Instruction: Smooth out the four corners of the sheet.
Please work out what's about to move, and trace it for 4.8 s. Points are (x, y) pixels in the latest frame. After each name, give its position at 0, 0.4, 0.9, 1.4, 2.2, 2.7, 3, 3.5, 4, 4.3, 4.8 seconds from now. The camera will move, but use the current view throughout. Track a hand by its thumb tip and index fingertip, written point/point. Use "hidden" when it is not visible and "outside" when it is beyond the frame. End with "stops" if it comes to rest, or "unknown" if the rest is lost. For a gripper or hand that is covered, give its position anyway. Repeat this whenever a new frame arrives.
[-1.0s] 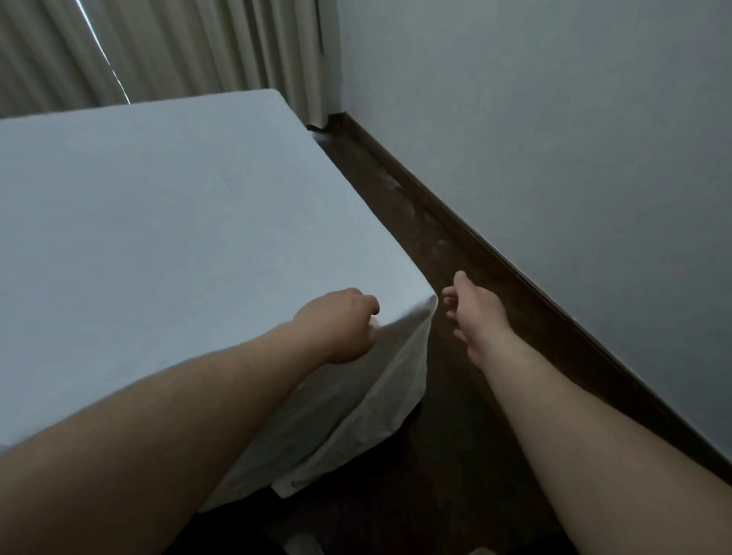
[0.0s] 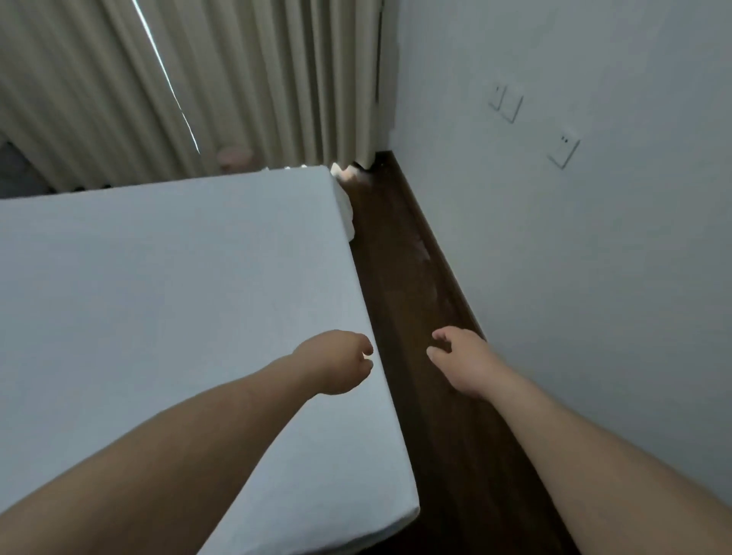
white bed sheet: (149, 326) (149, 326) (149, 326) (149, 326) (149, 326) (149, 326) (149, 326) (149, 326) (149, 326) (283, 158) (290, 169)
left hand: (366, 355)/(368, 343) (420, 225)/(405, 200) (415, 134)/(399, 119) (345, 86)/(333, 81) (309, 51)/(298, 53) (265, 51)/(255, 57) (260, 56)/(249, 65) (309, 73)/(303, 86) (330, 126)/(335, 127) (320, 163)/(330, 165) (325, 176)/(329, 177)
right hand: (429, 346)/(433, 329) (483, 202)/(475, 189) (442, 130)/(431, 123) (382, 85)/(379, 85) (319, 40)/(313, 44) (275, 45)/(270, 50) (263, 54)/(258, 63) (293, 73)/(291, 83) (314, 131)/(315, 131) (318, 174)/(319, 173) (323, 183)/(324, 185)

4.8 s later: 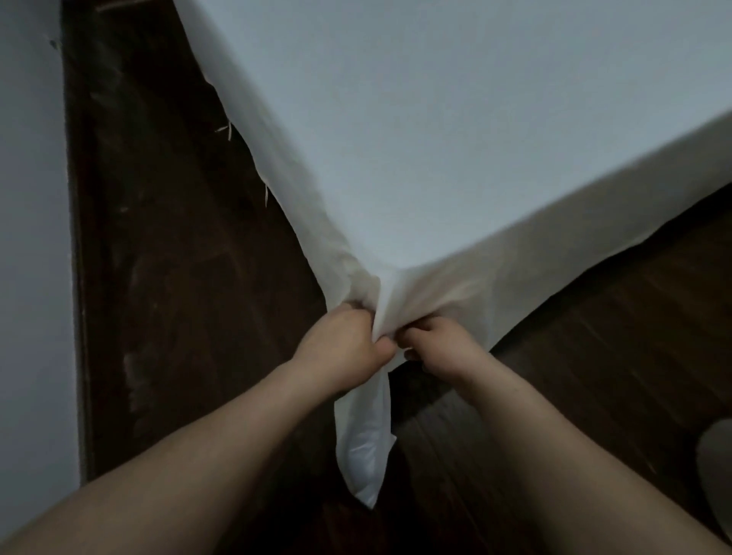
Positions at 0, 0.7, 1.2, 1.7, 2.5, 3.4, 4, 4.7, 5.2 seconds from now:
white bed sheet: (457, 103) (446, 116) (442, 112) (441, 124) (442, 135) (451, 139) (452, 125) (433, 167) (439, 166)
left hand: (389, 335)/(374, 344) (374, 358)/(381, 341) (382, 381)/(384, 387) (423, 424)/(429, 404) (395, 349)/(416, 352) (404, 329)/(417, 332) (412, 299)/(438, 280) (418, 288)/(434, 290) (418, 289)/(435, 289)
right hand: (400, 339)/(397, 347) (442, 300)/(470, 285) (384, 358)/(376, 358) (392, 355)/(392, 358) (403, 381)/(392, 371) (458, 323)/(455, 329) (474, 314)/(466, 299) (469, 310)/(445, 309) (478, 336)/(467, 335)

